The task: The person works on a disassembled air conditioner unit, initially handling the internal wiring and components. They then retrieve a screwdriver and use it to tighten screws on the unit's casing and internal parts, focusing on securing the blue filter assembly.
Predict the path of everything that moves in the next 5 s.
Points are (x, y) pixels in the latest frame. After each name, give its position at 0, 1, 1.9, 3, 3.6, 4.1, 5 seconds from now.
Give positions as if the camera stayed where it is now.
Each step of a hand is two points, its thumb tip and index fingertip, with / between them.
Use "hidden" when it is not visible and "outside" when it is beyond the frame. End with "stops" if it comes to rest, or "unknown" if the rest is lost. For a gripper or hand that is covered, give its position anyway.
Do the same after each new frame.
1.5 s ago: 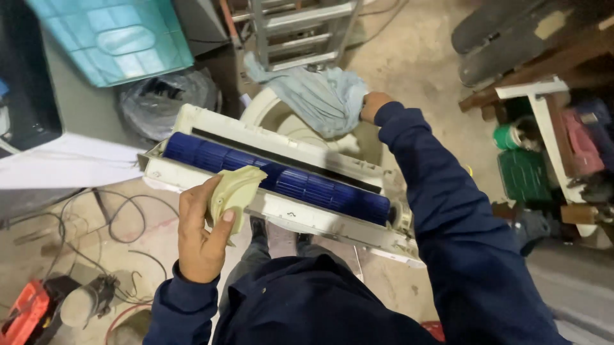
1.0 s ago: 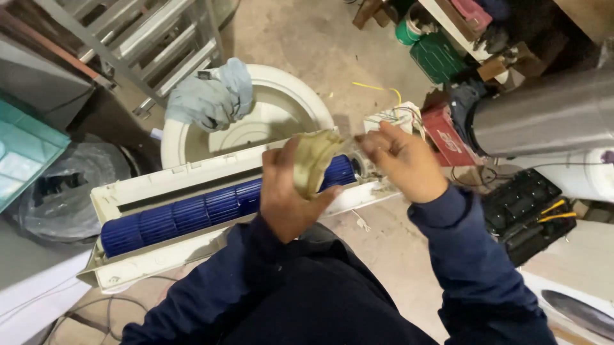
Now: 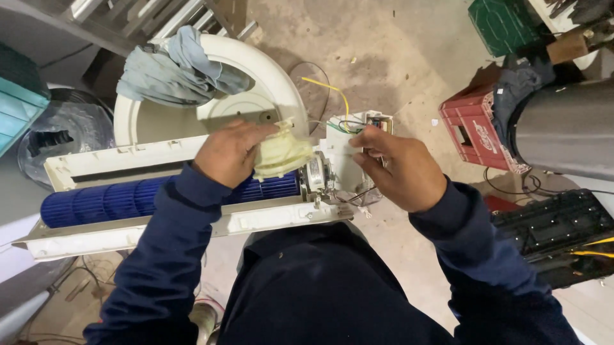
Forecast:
cream plastic motor cover: (282, 153) (300, 180) (316, 170) (315, 173) (317, 170) (317, 174) (306, 178)
air conditioner unit with blue fan: (182, 196) (182, 196) (182, 196) (182, 196) (182, 196) (182, 196) (177, 180)
left hand: (256, 146)/(274, 119) (294, 158)/(314, 166) (308, 182)/(319, 146) (305, 192)/(321, 154) (307, 188)/(314, 142) (295, 183)/(300, 152) (265, 197)/(248, 174)
right hand: (358, 158)/(358, 143) (373, 184)/(368, 169) (397, 187)/(395, 175) (377, 184)/(391, 167) (400, 172)/(400, 164) (410, 150)/(410, 142) (318, 190)/(303, 157)

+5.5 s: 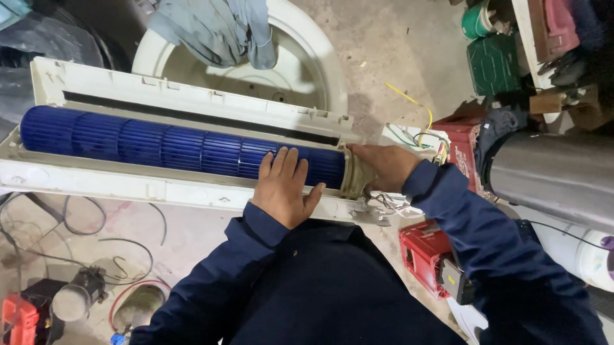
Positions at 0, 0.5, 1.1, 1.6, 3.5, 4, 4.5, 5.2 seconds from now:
air conditioner unit with blue fan: (192, 149) (189, 145) (198, 152) (208, 150) (255, 155) stops
left hand: (320, 185)/(303, 160) (317, 185)/(301, 161) (317, 186)/(302, 163) (319, 183)/(304, 159) outside outside outside outside
right hand: (368, 189)/(350, 144) (375, 179)/(349, 143) (362, 187)/(352, 153) (361, 187)/(353, 159) (547, 252)/(553, 231) outside outside outside

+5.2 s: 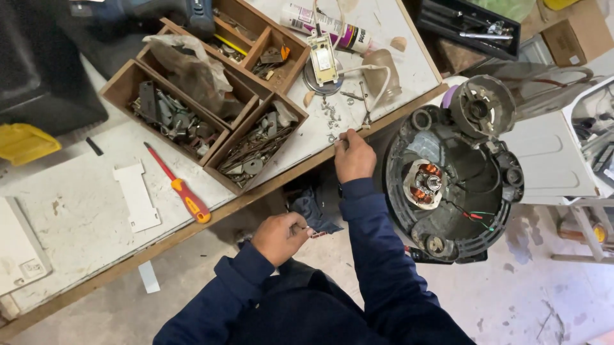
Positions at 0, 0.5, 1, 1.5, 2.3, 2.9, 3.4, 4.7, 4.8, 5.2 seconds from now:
red and yellow screwdriver: (183, 191) (183, 191) (183, 191) (183, 191) (183, 191) (169, 213) outside outside outside outside
small metal screws: (335, 137) (326, 157) (305, 167) (305, 167) (238, 256) outside outside outside outside outside
left hand: (311, 233)/(303, 230) (306, 163)/(318, 168) (296, 148)/(315, 154) (295, 150)/(315, 155) (224, 241)/(240, 251) outside outside outside outside outside
right hand: (337, 142)/(344, 138) (332, 155)/(337, 150) (330, 136)/(337, 134) (329, 137)/(334, 131) (240, 258)/(239, 246) (195, 225)/(199, 207) outside outside outside outside

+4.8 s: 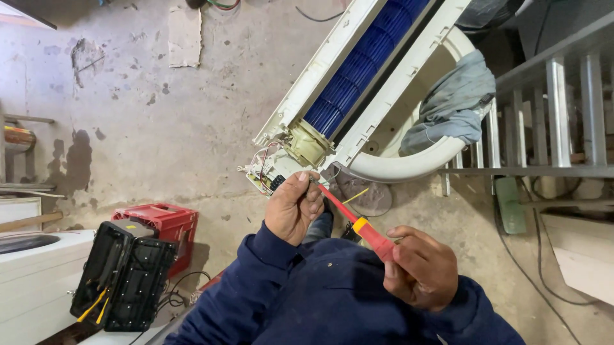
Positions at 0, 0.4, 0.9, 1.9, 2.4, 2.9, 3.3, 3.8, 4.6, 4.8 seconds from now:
red and yellow screwdriver: (366, 230) (368, 220) (373, 199) (340, 150) (330, 137) (327, 144) (326, 143) (329, 144) stops
small metal screws: (315, 180) (316, 171) (316, 158) hidden hidden hidden hidden hidden hidden hidden
left hand: (302, 176)/(315, 178) (305, 166)/(316, 168) (302, 160)/(318, 162) (283, 119)/(277, 120) stops
right hand: (392, 259)/(396, 257) (374, 240)/(395, 238) (394, 209)/(388, 200) (343, 156)/(348, 158) (324, 143)/(351, 140) (331, 156)/(348, 146) (331, 152)/(348, 140) (336, 151)/(357, 140) (334, 150)/(349, 146) (339, 152)/(355, 142)

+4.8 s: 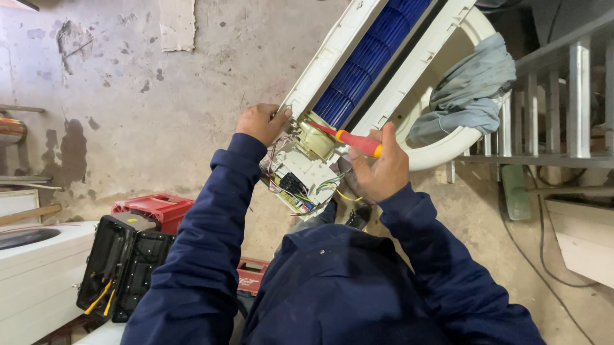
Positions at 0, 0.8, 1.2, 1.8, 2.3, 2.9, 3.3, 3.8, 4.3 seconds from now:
air conditioner unit with blue fan: (365, 63) (362, 63) (378, 40) (376, 41) (373, 40) (373, 42) (375, 43) (374, 45) (368, 48)
red and yellow screwdriver: (346, 138) (340, 146) (340, 141) (342, 137) (335, 148) (338, 138) (354, 146) (340, 161) (340, 153)
left hand: (288, 112)/(283, 112) (288, 111)/(281, 114) (289, 108)/(279, 109) (287, 106)/(277, 111) (286, 107)/(277, 110) (286, 106)/(274, 110) (288, 133)/(264, 119) (292, 142)/(267, 123) (290, 140)/(270, 125)
right hand: (353, 147)/(370, 136) (345, 161)/(360, 149) (347, 152)/(364, 139) (354, 141)/(368, 132) (335, 161)/(354, 145) (348, 142)/(358, 134) (362, 155)/(373, 138) (336, 176)/(337, 164) (329, 161)/(344, 148)

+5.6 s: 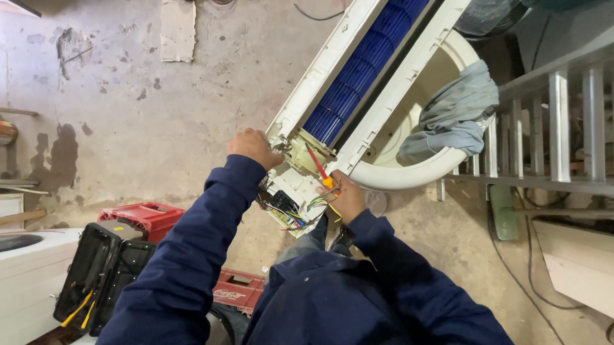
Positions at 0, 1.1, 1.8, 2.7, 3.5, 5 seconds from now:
air conditioner unit with blue fan: (357, 75) (347, 91) (342, 96) stops
red and yellow screwdriver: (327, 181) (333, 170) (345, 171) (373, 187) (382, 200) (333, 161)
left hand: (281, 158)/(260, 146) (284, 159)/(263, 149) (282, 157)/(261, 142) (295, 169)/(308, 144) (294, 158)/(291, 148) (278, 146)/(266, 138)
right hand: (318, 189)/(332, 170) (322, 172)/(340, 159) (335, 174)/(339, 163) (373, 203)/(385, 183) (382, 210)/(396, 201) (341, 166)/(353, 161)

